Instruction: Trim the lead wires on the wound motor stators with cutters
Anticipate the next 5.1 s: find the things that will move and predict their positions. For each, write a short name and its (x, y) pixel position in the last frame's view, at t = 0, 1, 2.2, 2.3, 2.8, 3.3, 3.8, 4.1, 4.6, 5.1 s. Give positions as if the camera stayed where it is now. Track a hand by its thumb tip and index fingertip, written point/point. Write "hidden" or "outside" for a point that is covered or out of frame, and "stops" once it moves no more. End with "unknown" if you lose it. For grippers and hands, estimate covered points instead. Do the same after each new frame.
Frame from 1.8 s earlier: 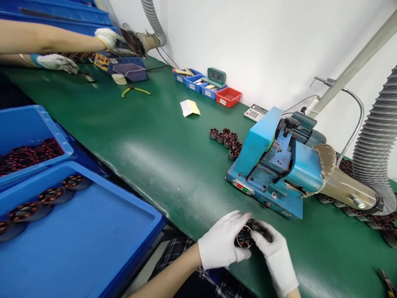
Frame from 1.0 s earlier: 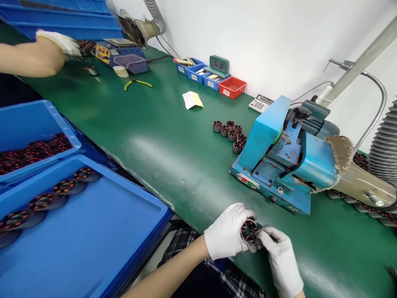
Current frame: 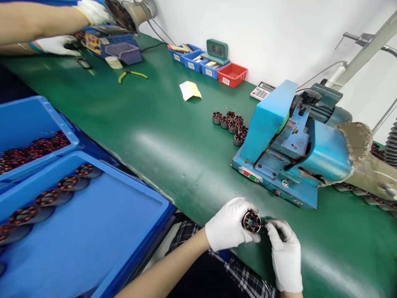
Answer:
copper-wound motor stator: (252, 222) (251, 222) (253, 224) (255, 225) (265, 227) (268, 231) (268, 232) (268, 231) (266, 232) (269, 266)
left hand: (258, 241)/(255, 217) (257, 240)/(253, 222) (294, 295)/(306, 275) (291, 280)/(297, 241) (261, 233)/(264, 231) (257, 233)/(261, 233) (260, 232)/(264, 233) (260, 234)/(266, 230) (266, 248)/(267, 216) (267, 272)/(281, 264)

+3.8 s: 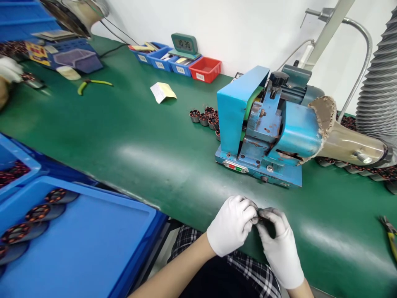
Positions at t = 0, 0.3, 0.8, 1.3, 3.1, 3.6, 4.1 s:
copper-wound motor stator: (256, 217) (255, 216) (252, 217) (250, 248) (235, 218) (252, 217) (251, 218)
yellow-handled cutters: (391, 231) (391, 231) (391, 231) (391, 231) hidden hidden (264, 229)
left hand: (251, 219)/(255, 219) (251, 221)/(257, 216) (257, 233)/(255, 203) (254, 254)/(265, 244) (242, 236)/(243, 206) (248, 218)/(253, 219) (249, 219)/(250, 221)
right hand: (262, 222)/(261, 215) (261, 218)/(255, 217) (270, 217)/(258, 215) (268, 222)/(263, 226) unknown

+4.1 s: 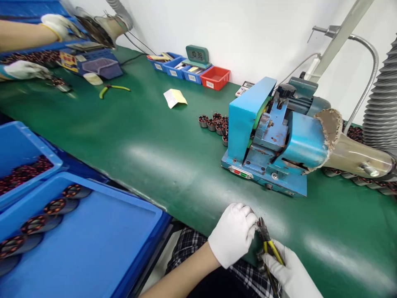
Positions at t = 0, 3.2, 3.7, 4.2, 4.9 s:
copper-wound motor stator: (203, 121) (203, 121) (200, 127) (239, 218) (247, 224)
yellow-handled cutters: (266, 238) hidden hidden hidden (376, 238)
left hand: (252, 226)/(253, 229) (205, 132)/(198, 125) (206, 132)/(202, 126) (244, 233)/(244, 197) (256, 243)/(254, 199)

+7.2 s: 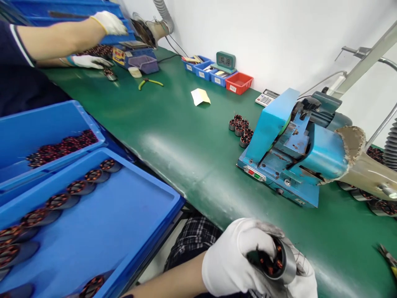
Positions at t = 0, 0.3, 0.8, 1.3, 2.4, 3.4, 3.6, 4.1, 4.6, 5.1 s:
copper-wound motor stator: (275, 259) (274, 261) (272, 265) (267, 246) (249, 219) (248, 216) (248, 216) (252, 219) (258, 219) (258, 220)
left hand: outside/(276, 273) (286, 296)/(277, 263) unknown
right hand: (270, 263)/(272, 259) (268, 267)/(270, 262) (265, 272)/(270, 265) (277, 255)/(277, 250) (271, 221)/(269, 209) (266, 230)/(259, 231) (272, 236)/(266, 232) (259, 232)/(255, 211) (277, 215)/(272, 222) (286, 225)/(285, 225)

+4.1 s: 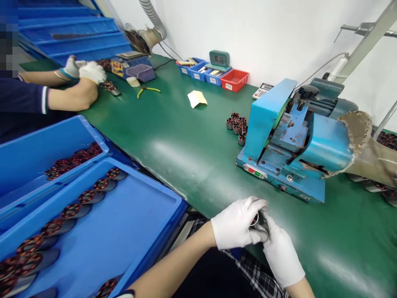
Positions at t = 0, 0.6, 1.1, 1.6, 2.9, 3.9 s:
copper-wound motor stator: (255, 219) (261, 218) (261, 220) (261, 222) (259, 227) (262, 244)
left hand: (264, 239)/(269, 207) (258, 225)/(261, 226) (255, 226)/(261, 228) (257, 225)/(260, 229) (267, 250)/(271, 238) (258, 250)/(277, 239)
right hand: (263, 231)/(258, 210) (280, 214)/(276, 221) (292, 223)/(291, 223) (270, 231)/(270, 222) (276, 231)/(273, 243) (279, 235)/(275, 247)

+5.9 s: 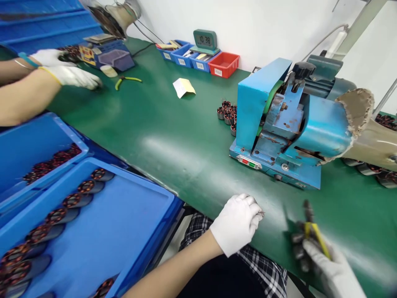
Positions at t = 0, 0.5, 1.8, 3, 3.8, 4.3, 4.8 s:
copper-wound motor stator: (259, 215) (258, 217) (308, 213) hidden hidden hidden hidden
copper-wound motor stator: (221, 113) (221, 113) (221, 113) (221, 113) (207, 164) (257, 211) (258, 215)
yellow-handled cutters: (312, 228) (270, 235) outside hidden hidden hidden outside
left hand: (258, 216)/(260, 218) (257, 217)/(258, 219) (279, 231)/(300, 223) (216, 124)/(204, 112) (218, 169)/(209, 158) (262, 221)/(261, 192) (266, 229)/(265, 197)
right hand: (294, 242)/(289, 233) (272, 254)/(265, 241) outside unknown

